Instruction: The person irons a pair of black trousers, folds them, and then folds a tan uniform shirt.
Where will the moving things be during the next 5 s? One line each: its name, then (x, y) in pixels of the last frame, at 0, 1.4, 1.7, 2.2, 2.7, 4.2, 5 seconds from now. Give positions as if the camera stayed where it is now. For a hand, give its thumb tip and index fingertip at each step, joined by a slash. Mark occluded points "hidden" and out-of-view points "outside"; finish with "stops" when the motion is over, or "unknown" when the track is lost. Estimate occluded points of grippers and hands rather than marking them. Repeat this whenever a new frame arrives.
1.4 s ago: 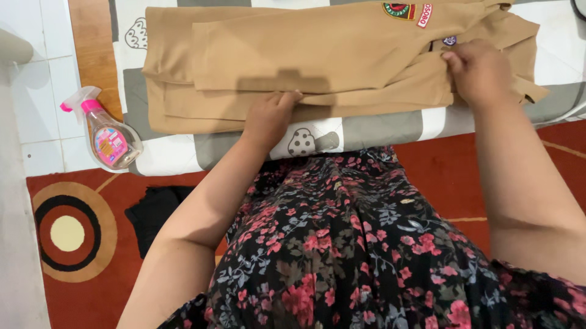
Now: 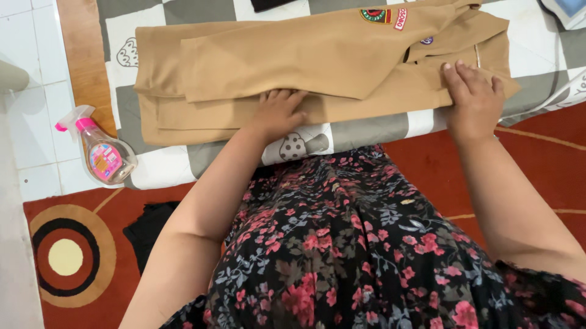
tan uniform shirt: (322, 73) (312, 69) (310, 70) (323, 75) (318, 80) (317, 79) (290, 80)
folded black trousers: (272, 4) (272, 4) (272, 4) (272, 4) (272, 4) (272, 4) outside
left hand: (306, 114)/(304, 91) (322, 44)/(309, 36) (326, 49)/(316, 40) (273, 108)/(258, 101) (183, 113)/(145, 97) (172, 104)/(180, 91) outside
right hand: (452, 92)/(441, 78) (446, 78)/(438, 64) (464, 85)/(458, 67) (460, 107)/(463, 78) (410, 93)/(419, 76) (433, 11)/outside outside

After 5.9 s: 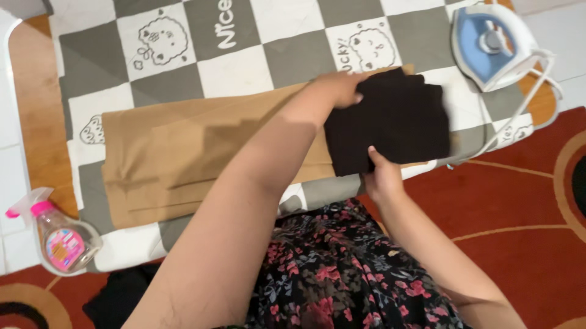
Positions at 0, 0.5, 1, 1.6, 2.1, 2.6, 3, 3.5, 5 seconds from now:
tan uniform shirt: (243, 142) (243, 142) (243, 142) (225, 150) (318, 103) (352, 116) (349, 110) (350, 119) (206, 149)
folded black trousers: (389, 122) (381, 135) stops
left hand: (362, 96)/(368, 72) (277, 115)/(269, 86) (139, 159)/(100, 149) (109, 145)/(117, 141) (355, 54)/(346, 32) (316, 187)/(334, 143) (313, 177)/(338, 148) (307, 92)/(297, 69) (127, 151)/(101, 138)
right hand: (374, 144)/(376, 135) (341, 174)/(330, 172) (312, 158)/(321, 121) (309, 148)/(319, 115) (363, 61)/(330, 48) (441, 103)/(421, 86) (416, 114)/(408, 104) (409, 120)/(405, 106) (226, 190)/(217, 157)

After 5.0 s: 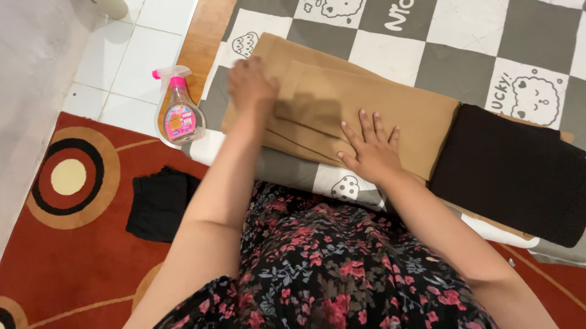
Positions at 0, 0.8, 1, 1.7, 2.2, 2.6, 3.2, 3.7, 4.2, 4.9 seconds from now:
tan uniform shirt: (366, 110) (360, 109) (422, 157) (422, 157) (422, 157) (422, 157) (422, 157) (422, 157) (444, 149) (449, 152)
folded black trousers: (508, 174) (508, 174) (508, 174) (510, 149) (414, 118) (346, 107) (373, 112) (378, 114) stops
left hand: (271, 83)/(257, 62) (243, 76)/(233, 75) (242, 81)/(232, 73) (455, 139)/(432, 135) (363, 91)/(359, 79) (296, 90)/(289, 83) (334, 111)/(302, 85) (271, 88)/(240, 73) (256, 79)/(238, 83) (336, 106)/(340, 98)
right hand: (339, 155)/(344, 123) (341, 156)/(344, 123) (364, 151)/(368, 122) (552, 206)/(580, 200) (510, 185)/(537, 173) (500, 186)/(520, 174) (432, 141)/(444, 123) (353, 153)/(357, 119) (392, 125)/(431, 95) (389, 127)/(426, 94)

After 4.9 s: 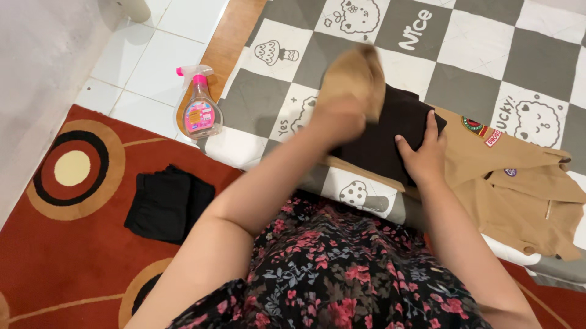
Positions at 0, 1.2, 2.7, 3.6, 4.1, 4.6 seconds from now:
tan uniform shirt: (458, 164) (474, 165) (512, 181) (527, 183) (527, 181) (520, 183)
left hand: (349, 116)/(353, 109) (329, 96)/(348, 102) (545, 239)/(555, 212) (459, 208)/(502, 203) (461, 195)/(497, 191) (470, 201)/(497, 196)
right hand: (398, 140)/(435, 111) (362, 126)/(363, 105) (560, 231)/(554, 193) (584, 207)/(575, 168) (570, 214)/(562, 178) (517, 216)/(502, 189)

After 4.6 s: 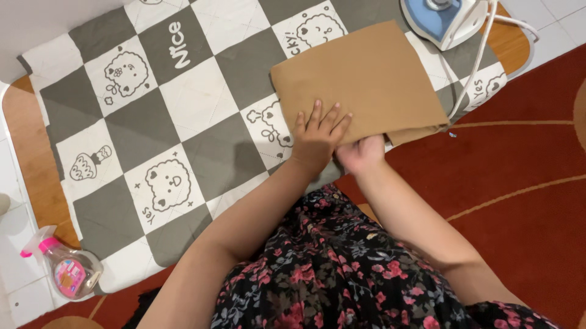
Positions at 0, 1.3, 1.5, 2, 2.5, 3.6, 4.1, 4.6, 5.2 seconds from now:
tan uniform shirt: (357, 87) (356, 83) (343, 68) (249, 93) (255, 115) (266, 106) (264, 107) (267, 108) (275, 112)
left hand: (337, 131)/(348, 113) (358, 137)/(349, 110) (327, 89)/(331, 82) (198, 101)/(227, 94) (212, 127)/(219, 135) (236, 132)/(223, 127) (207, 124)/(209, 117) (219, 128)/(226, 130) (241, 150)/(247, 152)
right hand: (374, 113)/(351, 102) (407, 71)/(397, 76) (375, 67)/(365, 58) (284, 159)/(245, 148) (302, 118)/(308, 100) (311, 76)/(306, 76) (313, 89)/(307, 93) (312, 97)/(307, 98) (327, 121)/(325, 116)

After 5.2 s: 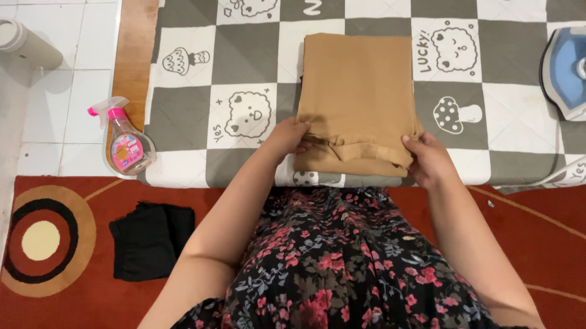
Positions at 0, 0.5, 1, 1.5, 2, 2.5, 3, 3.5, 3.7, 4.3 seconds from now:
left hand: (307, 122)/(309, 127) (308, 127)/(293, 114) (342, 81)/(324, 48) (327, 76)/(317, 52) (338, 70)/(336, 44) (315, 144)/(322, 137) (354, 141)/(358, 110) (369, 84)/(360, 54) (365, 82)/(356, 54) (286, 72)/(299, 80)
right hand: (406, 135)/(404, 130) (403, 138)/(425, 117) (341, 77)/(346, 48) (374, 71)/(387, 50) (339, 71)/(342, 43) (355, 151)/(340, 115) unknown

